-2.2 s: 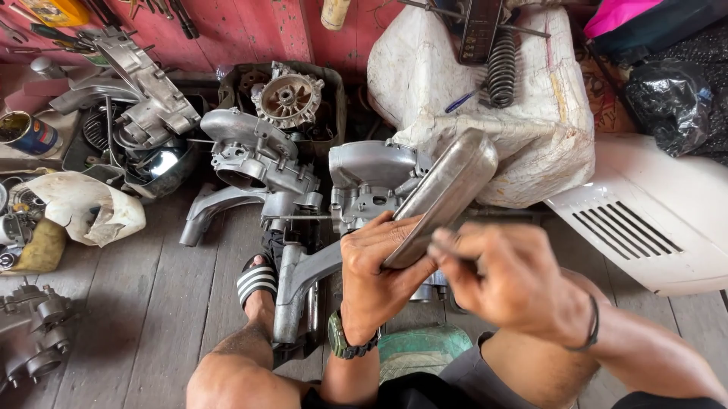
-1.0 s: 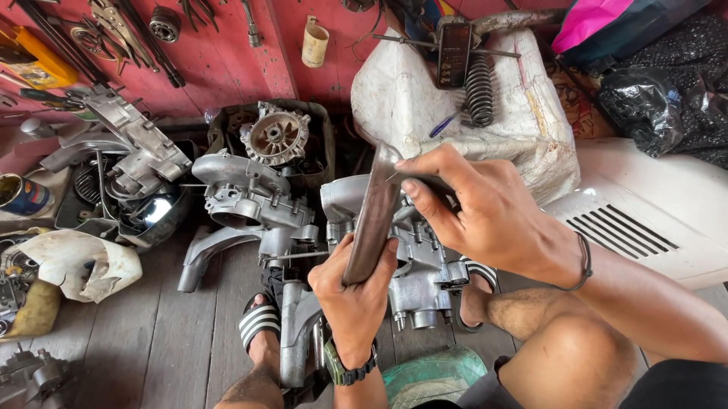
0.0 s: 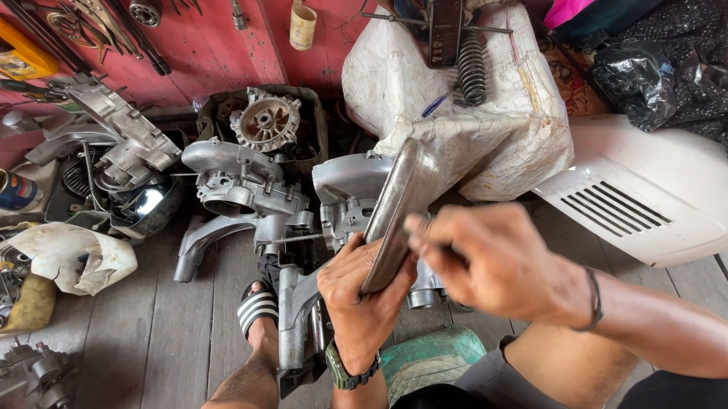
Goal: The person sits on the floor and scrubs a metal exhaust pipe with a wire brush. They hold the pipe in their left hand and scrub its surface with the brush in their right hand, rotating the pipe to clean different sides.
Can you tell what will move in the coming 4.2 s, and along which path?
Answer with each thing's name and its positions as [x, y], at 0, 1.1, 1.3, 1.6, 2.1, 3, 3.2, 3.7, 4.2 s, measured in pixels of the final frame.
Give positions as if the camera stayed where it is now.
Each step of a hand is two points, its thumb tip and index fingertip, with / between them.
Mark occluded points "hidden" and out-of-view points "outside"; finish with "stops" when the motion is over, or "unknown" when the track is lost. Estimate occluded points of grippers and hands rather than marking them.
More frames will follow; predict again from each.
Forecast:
oblong silver metal cover: [397, 214] [416, 215] [418, 218] [423, 216] [431, 218] [434, 222] stops
small dark-handled scraping tool: [449, 252] [464, 266] [480, 241] [484, 232] [478, 260] [479, 270] [456, 293] [467, 275] [473, 277]
left hand: [416, 257]/[404, 251] [424, 265]/[416, 250] [431, 260]/[422, 247] [433, 254]/[426, 246] [437, 263]/[429, 253] [436, 269]/[432, 260] stops
right hand: [420, 248]/[416, 231] [435, 263]/[437, 256] [443, 235]/[455, 226] [454, 226]/[459, 214] [445, 256]/[447, 240] [451, 268]/[447, 250] [436, 289]/[434, 270] [438, 270]/[442, 258] [446, 273]/[444, 265]

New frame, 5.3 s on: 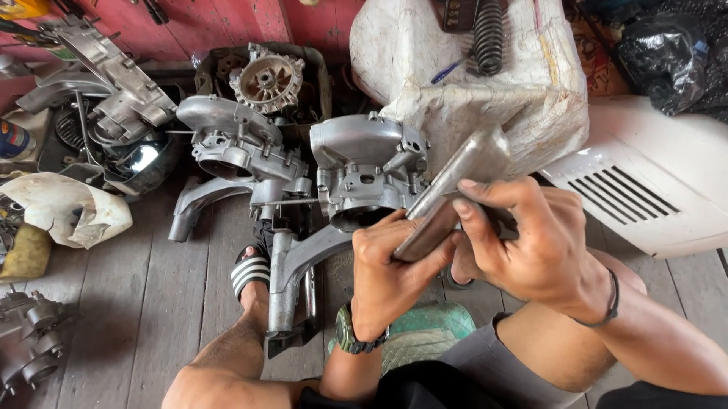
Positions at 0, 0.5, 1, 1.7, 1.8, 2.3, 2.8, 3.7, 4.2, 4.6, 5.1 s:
oblong silver metal cover: [452, 193] [444, 191] [441, 194] [430, 188] [431, 186] [421, 187] [412, 191] [418, 189] [419, 188] [422, 191] [417, 189]
small dark-handled scraping tool: [494, 214] [467, 238] [466, 238] [483, 208] [465, 241] [476, 203] [450, 222] [456, 216] [450, 227] [447, 236] [444, 242]
left hand: [453, 236]/[438, 251] [447, 232]/[417, 261] [447, 234]/[410, 263] [437, 228]/[414, 254] [433, 230]/[403, 259] [428, 229]/[415, 243] [415, 233]/[408, 241] [422, 236]/[413, 223] [419, 238]/[413, 222] [424, 241]/[412, 226] [419, 238]/[411, 231]
right hand: [461, 205]/[476, 186] [440, 233]/[453, 223] [437, 233]/[446, 218] [450, 197]/[468, 184] [432, 231]/[440, 210] [442, 198]/[461, 177] [421, 217]/[433, 194] [428, 210]/[447, 196] [424, 223]/[437, 203] [416, 229]/[438, 227] [414, 239]/[430, 231]

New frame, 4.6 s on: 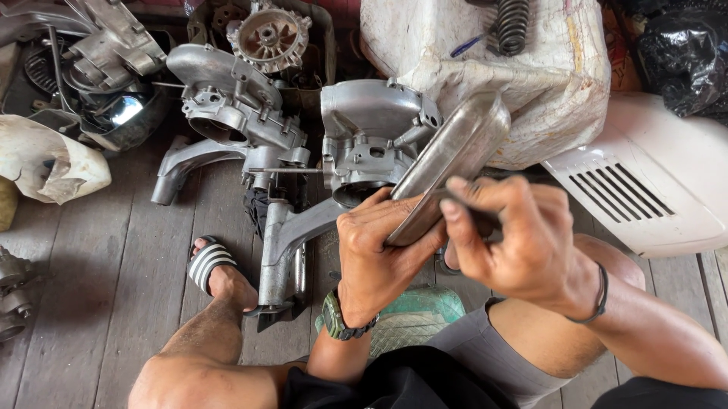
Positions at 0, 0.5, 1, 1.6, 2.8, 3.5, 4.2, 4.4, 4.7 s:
small dark-handled scraping tool: [478, 216] [473, 223] [463, 241] [473, 238] [492, 220] [470, 250] [494, 223] [475, 244] [487, 228]
left hand: [445, 220]/[434, 203] [440, 217]/[432, 209] [444, 224]/[432, 201] [443, 224]/[433, 212] [444, 222]/[436, 208] [447, 231]/[431, 220] [445, 225]/[436, 209] [449, 230]/[436, 212] [448, 227]/[439, 216]
right hand: [444, 206]/[468, 205] [440, 217]/[458, 209] [439, 234]/[448, 220] [445, 229]/[454, 210] [459, 210]/[473, 194] [438, 239]/[456, 231] [463, 214]/[475, 192] [440, 236]/[458, 226] [452, 219]/[478, 207]

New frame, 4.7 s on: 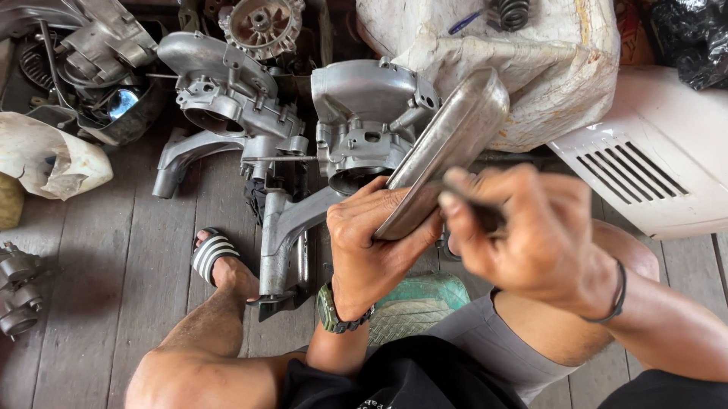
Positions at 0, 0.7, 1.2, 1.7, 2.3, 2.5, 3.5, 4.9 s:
oblong silver metal cover: [444, 152] [445, 158] [445, 153] [441, 151] [432, 151] [432, 158] [425, 141] [409, 162]
small dark-handled scraping tool: [480, 211] [467, 222] [456, 235] [466, 219] [452, 225] [472, 217] hidden [467, 187]
left hand: [441, 211]/[431, 200] [452, 214]/[434, 226] [445, 215]/[414, 235] [437, 209]/[423, 215] [438, 211]/[419, 211] [438, 211]/[418, 222] [428, 213]/[394, 233] [424, 204]/[398, 238]
right hand: [443, 203]/[470, 189] [441, 215]/[453, 202] [428, 228]/[450, 223] [434, 211]/[458, 206] [425, 217]/[444, 212] [450, 200]/[465, 195] [383, 288]/[397, 287] [429, 177]/[447, 171]

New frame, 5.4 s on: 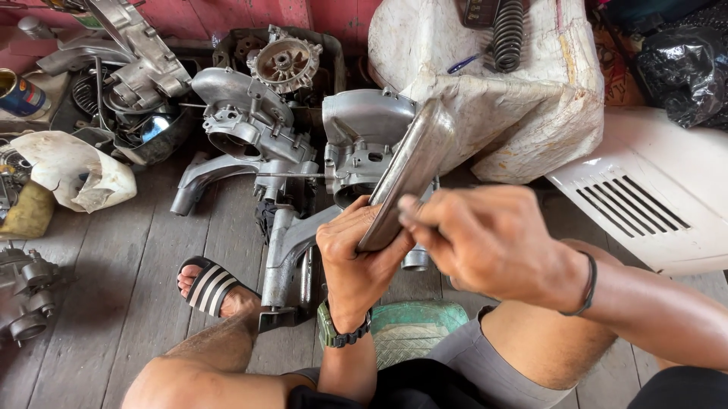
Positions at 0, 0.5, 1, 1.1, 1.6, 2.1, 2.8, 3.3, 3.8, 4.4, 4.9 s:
oblong silver metal cover: [406, 174] [413, 178] [419, 183] [420, 185] [418, 189] [431, 185] [430, 188] [438, 190] [440, 190] [439, 196] [439, 198]
small dark-handled scraping tool: [430, 227] [478, 187] [472, 210] [487, 196] [473, 214] [443, 244] [495, 208] [465, 256] [475, 250] [475, 252] [509, 216]
left hand: [413, 221]/[397, 232] [422, 222]/[410, 225] [427, 229]/[415, 228] [429, 230]/[418, 226] [426, 236]/[411, 232] [432, 242]/[419, 236] [434, 240]/[422, 229] [438, 252]/[425, 227] [438, 250]/[429, 229] [440, 255]/[428, 235] [443, 248]/[430, 239]
right hand: [406, 223]/[418, 216] [447, 179]/[464, 164] [445, 200]/[450, 185] [452, 187]/[475, 172] [442, 206]/[454, 190] [424, 246]/[433, 234] [455, 198]/[486, 184] [434, 253]/[444, 234] [445, 241]/[457, 222] [445, 244]/[455, 229] [466, 203]/[499, 195]

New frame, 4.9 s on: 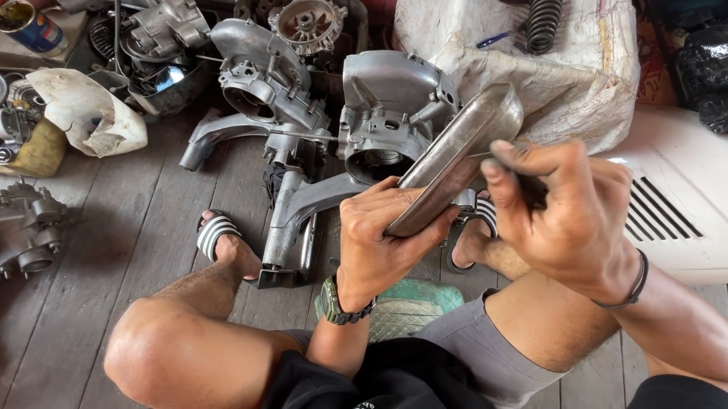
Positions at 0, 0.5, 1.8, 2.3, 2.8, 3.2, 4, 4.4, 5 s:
small dark-handled scraping tool: [527, 182] [486, 211] [496, 198] [490, 199] [513, 165] [522, 135] [516, 172] [545, 152] [506, 180]
left hand: [453, 212]/[441, 202] [451, 213]/[439, 206] [459, 213]/[423, 234] [456, 210]/[422, 234] [456, 206]/[423, 231] [455, 202]/[428, 224] [459, 206]/[416, 227] [459, 205]/[429, 222] [461, 202]/[434, 219]
right hand: [483, 165]/[519, 160] [459, 204]/[469, 182] [463, 183]/[486, 170] [461, 191]/[473, 173] [471, 156]/[492, 138] [487, 131]/[499, 116] [460, 163]/[480, 155] [481, 143]/[501, 143] [457, 171]/[474, 171]

